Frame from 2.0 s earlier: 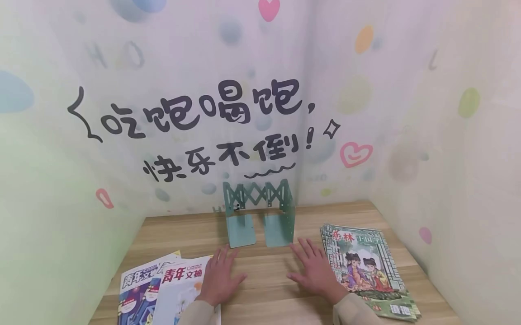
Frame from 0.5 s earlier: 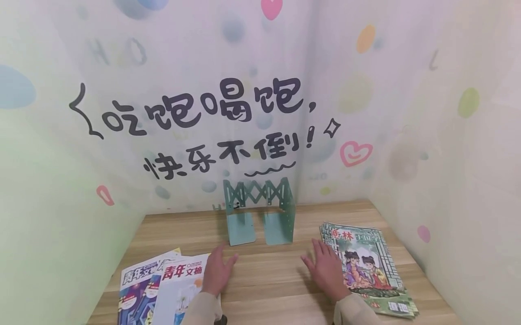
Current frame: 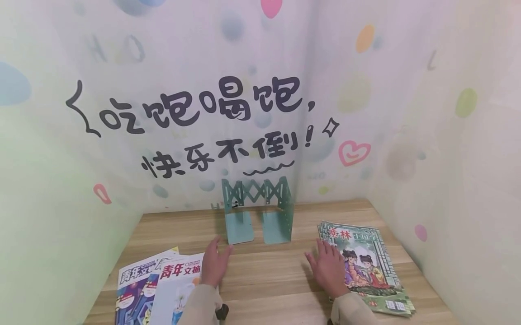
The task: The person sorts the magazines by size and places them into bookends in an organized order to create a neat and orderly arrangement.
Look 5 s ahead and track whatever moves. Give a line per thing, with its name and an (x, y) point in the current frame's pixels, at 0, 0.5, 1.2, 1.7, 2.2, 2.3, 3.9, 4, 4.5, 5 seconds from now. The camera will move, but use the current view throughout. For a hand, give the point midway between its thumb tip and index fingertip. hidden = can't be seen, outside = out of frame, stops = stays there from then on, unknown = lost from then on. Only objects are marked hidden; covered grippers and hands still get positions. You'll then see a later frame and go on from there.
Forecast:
left hand: (225, 239) (223, 234) (222, 227) (225, 221) (226, 220) (226, 219) (225, 216) stops
right hand: (312, 245) (317, 246) (323, 252) (324, 252) (325, 253) (325, 253) (337, 253) (335, 248) stops

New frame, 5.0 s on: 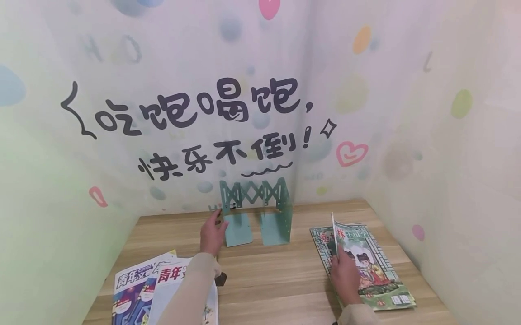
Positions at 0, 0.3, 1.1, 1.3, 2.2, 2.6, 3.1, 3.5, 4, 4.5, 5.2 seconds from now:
green illustrated magazine: (356, 258) (354, 257) (351, 253) (351, 253) (348, 250) (343, 249) (332, 244) (327, 242) (323, 238) (317, 237) (303, 237)
right hand: (336, 249) (336, 249) (339, 252) (340, 252) (338, 253) (335, 254) (332, 254) (329, 253) (326, 252) (320, 254) (307, 256)

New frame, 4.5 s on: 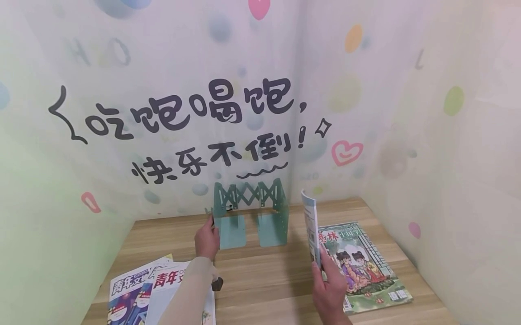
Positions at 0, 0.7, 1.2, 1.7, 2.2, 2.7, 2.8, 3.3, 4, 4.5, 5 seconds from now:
green illustrated magazine: (313, 237) (298, 238) (298, 240) (296, 243) (288, 244) (288, 242) (289, 241) (287, 237) (292, 234) (293, 233) (293, 227)
right hand: (317, 255) (303, 258) (301, 260) (301, 259) (296, 259) (295, 253) (296, 252) (299, 250) (307, 250) (308, 249) (306, 246)

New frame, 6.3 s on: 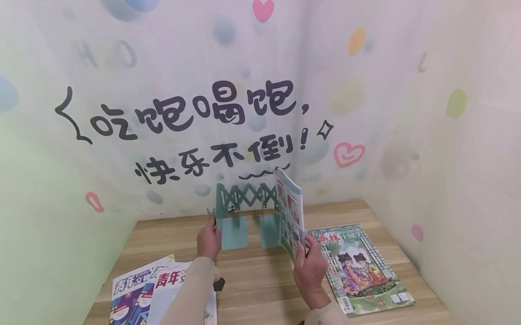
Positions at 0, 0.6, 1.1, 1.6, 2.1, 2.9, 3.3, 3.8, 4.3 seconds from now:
green illustrated magazine: (291, 218) (287, 215) (288, 217) (288, 216) (286, 218) (281, 214) (279, 211) (276, 209) (272, 208)
right hand: (302, 238) (297, 236) (298, 237) (297, 237) (295, 239) (288, 238) (286, 236) (282, 234) (278, 233)

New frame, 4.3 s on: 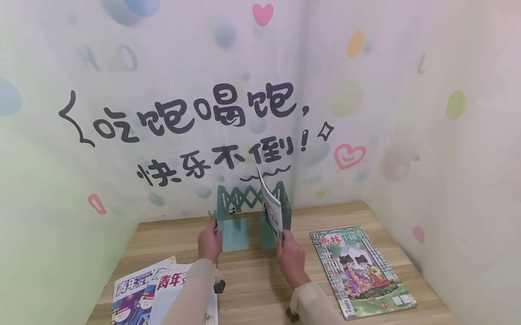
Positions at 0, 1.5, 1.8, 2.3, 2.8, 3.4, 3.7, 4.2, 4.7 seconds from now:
right hand: (279, 235) (272, 234) (271, 234) (270, 236) (270, 237) (272, 239) (276, 243) (282, 245) (288, 249)

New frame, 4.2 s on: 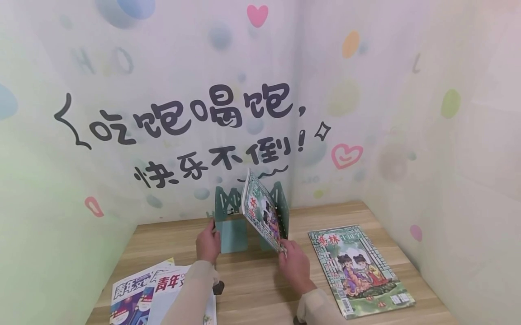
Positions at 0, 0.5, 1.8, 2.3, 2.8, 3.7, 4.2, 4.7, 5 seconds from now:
right hand: (280, 246) (286, 249) (300, 252) (307, 251) (314, 252) (320, 254) (320, 254) (322, 257) (325, 258)

